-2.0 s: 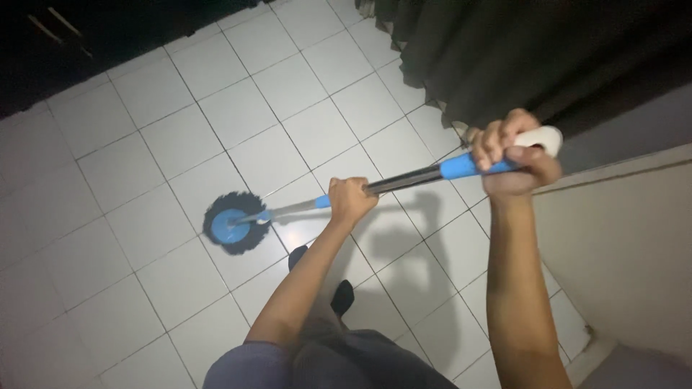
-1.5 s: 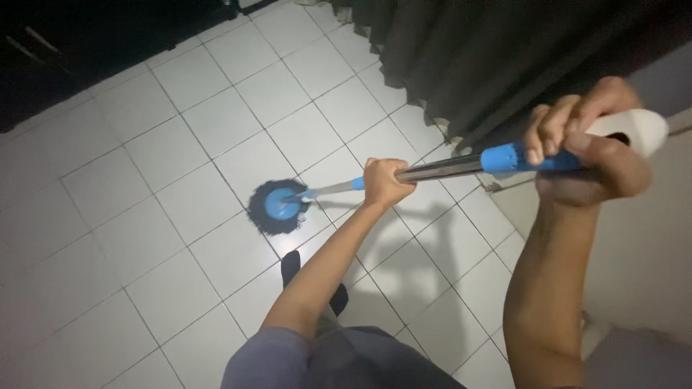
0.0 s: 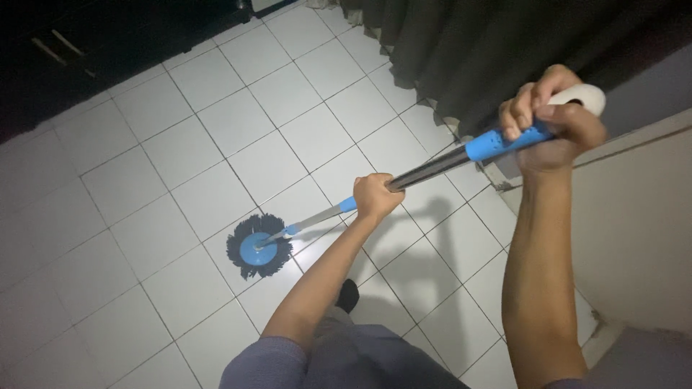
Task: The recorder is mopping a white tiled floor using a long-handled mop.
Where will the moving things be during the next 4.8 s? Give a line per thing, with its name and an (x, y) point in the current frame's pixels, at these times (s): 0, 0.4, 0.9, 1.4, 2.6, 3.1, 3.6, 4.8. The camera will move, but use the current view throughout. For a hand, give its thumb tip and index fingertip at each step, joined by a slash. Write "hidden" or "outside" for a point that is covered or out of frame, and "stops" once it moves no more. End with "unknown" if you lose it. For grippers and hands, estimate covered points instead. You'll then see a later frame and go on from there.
blue and silver spin mop with dark round head: (398, 184) (448, 174) (442, 175) (396, 210) (482, 258) (499, 264) (447, 269) (556, 308)
left hand: (398, 187)/(390, 196) (459, 178)/(445, 183) (449, 183)/(443, 181) (409, 212)/(396, 219) (475, 247)/(468, 245) (494, 250)/(483, 252) (439, 266)/(436, 265) (529, 279)/(518, 282)
right hand: (557, 112)/(544, 114) (651, 111)/(646, 99) (512, 168)/(528, 157) (609, 160)/(583, 161) (588, 334)/(603, 328) outside (638, 252)/(627, 248) outside

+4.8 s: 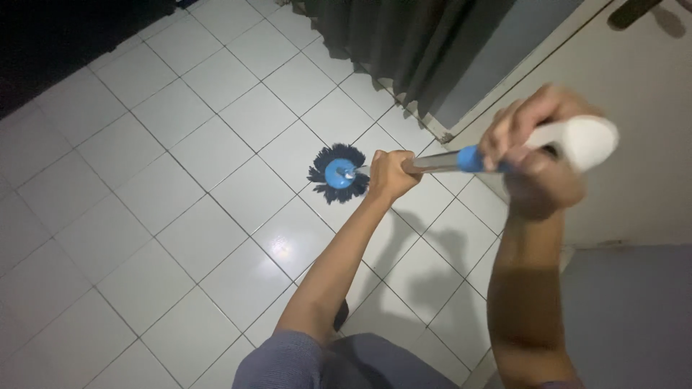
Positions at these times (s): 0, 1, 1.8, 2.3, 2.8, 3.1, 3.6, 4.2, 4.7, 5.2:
blue and silver spin mop with dark round head: (414, 165) (398, 197) (411, 201) (374, 265) (380, 304) (421, 308) (449, 303) (466, 353) (473, 373) (503, 371)
left hand: (419, 169)/(411, 174) (406, 196)/(395, 207) (424, 192)/(414, 199) (388, 258)/(376, 266) (391, 287)/(379, 299) (434, 279)/(418, 285) (456, 272)/(439, 270) (454, 322)/(446, 332) (464, 343)/(453, 357) (499, 317)/(478, 318)
right hand: (518, 152)/(522, 139) (572, 113)/(560, 132) (473, 235)/(482, 213) (586, 222)/(552, 221) (593, 322)/(570, 319) outside/(617, 387) outside outside outside outside

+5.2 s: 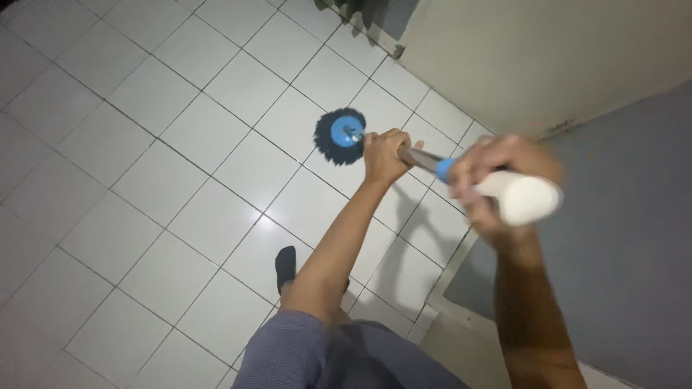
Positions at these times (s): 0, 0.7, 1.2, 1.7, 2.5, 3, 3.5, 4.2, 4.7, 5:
blue and silver spin mop with dark round head: (410, 156) (440, 164) (422, 192) (448, 169) (432, 215) (432, 275) (464, 275) (499, 347) (500, 388) (508, 377)
left hand: (423, 144)/(406, 152) (441, 167)/(425, 172) (424, 192)/(409, 205) (450, 173)/(442, 170) (435, 218)/(421, 218) (436, 271)/(419, 275) (467, 251)/(448, 253) (484, 316)/(472, 316) (487, 368)/(477, 363) (496, 369)/(498, 356)
right hand: (463, 183)/(481, 177) (686, 99)/(646, 79) (637, 107)/(619, 121) (591, 211)/(584, 190) outside/(673, 198) outside/(687, 289) outside outside outside outside

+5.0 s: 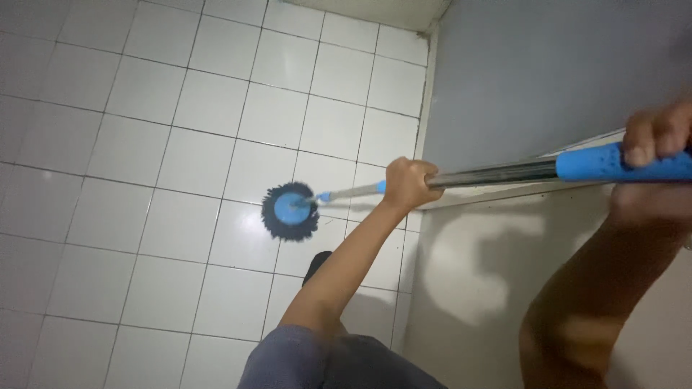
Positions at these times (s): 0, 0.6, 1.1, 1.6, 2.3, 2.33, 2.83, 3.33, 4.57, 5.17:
blue and silver spin mop with dark round head: (437, 180) (392, 149) (437, 160) (452, 188) (437, 160) (440, 159) (493, 210) (492, 183) (536, 225) (496, 176)
left hand: (437, 189)/(433, 176) (390, 150)/(390, 142) (439, 167)/(422, 170) (448, 195)/(446, 182) (423, 162)/(424, 156) (427, 163)/(427, 156) (492, 225)/(484, 207) (478, 198)/(482, 184) (525, 237)/(509, 229) (466, 181)/(469, 180)
right hand: (681, 161)/(669, 164) (438, 191)/(447, 192) outside/(672, 85) outside (499, 201)/(509, 205) (509, 201)/(519, 203) outside outside outside (600, 231)/(602, 235)

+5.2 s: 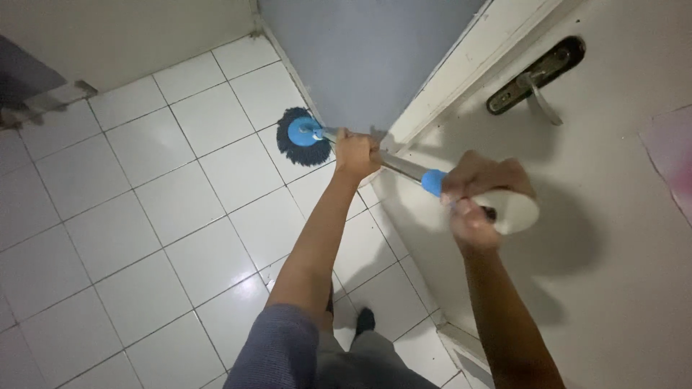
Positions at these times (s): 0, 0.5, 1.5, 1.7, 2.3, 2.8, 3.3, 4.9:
blue and silver spin mop with dark round head: (384, 159) (430, 227) outside outside outside outside outside outside
left hand: (372, 162)/(374, 159) (423, 216)/(410, 205) (413, 354)/(404, 351) (334, 383)/(323, 383) outside outside outside outside
right hand: (478, 193)/(484, 186) (590, 295)/(598, 287) outside outside outside outside outside outside

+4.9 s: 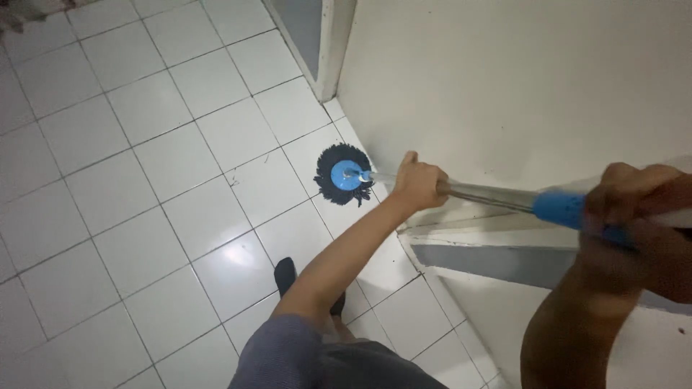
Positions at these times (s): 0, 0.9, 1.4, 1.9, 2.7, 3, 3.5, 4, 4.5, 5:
blue and silver spin mop with dark round head: (451, 188) (478, 186) (477, 212) (402, 183) (266, 214) (261, 217) (354, 196) (383, 198) (312, 233) (258, 252)
left hand: (445, 197)/(438, 193) (474, 199)/(462, 191) (480, 218)/(463, 216) (398, 181)/(395, 180) (277, 208)/(272, 208) (266, 210)/(265, 210) (367, 181)/(361, 186) (389, 191)/(382, 189) (324, 223)/(317, 221) (270, 233)/(266, 237)
right hand: (677, 225)/(682, 217) (672, 172)/(671, 168) outside (487, 227)/(501, 216) (359, 212)/(355, 199) (346, 220)/(345, 210) (472, 222)/(475, 214) (474, 240)/(486, 232) (451, 246)/(446, 231) (348, 260)/(348, 250)

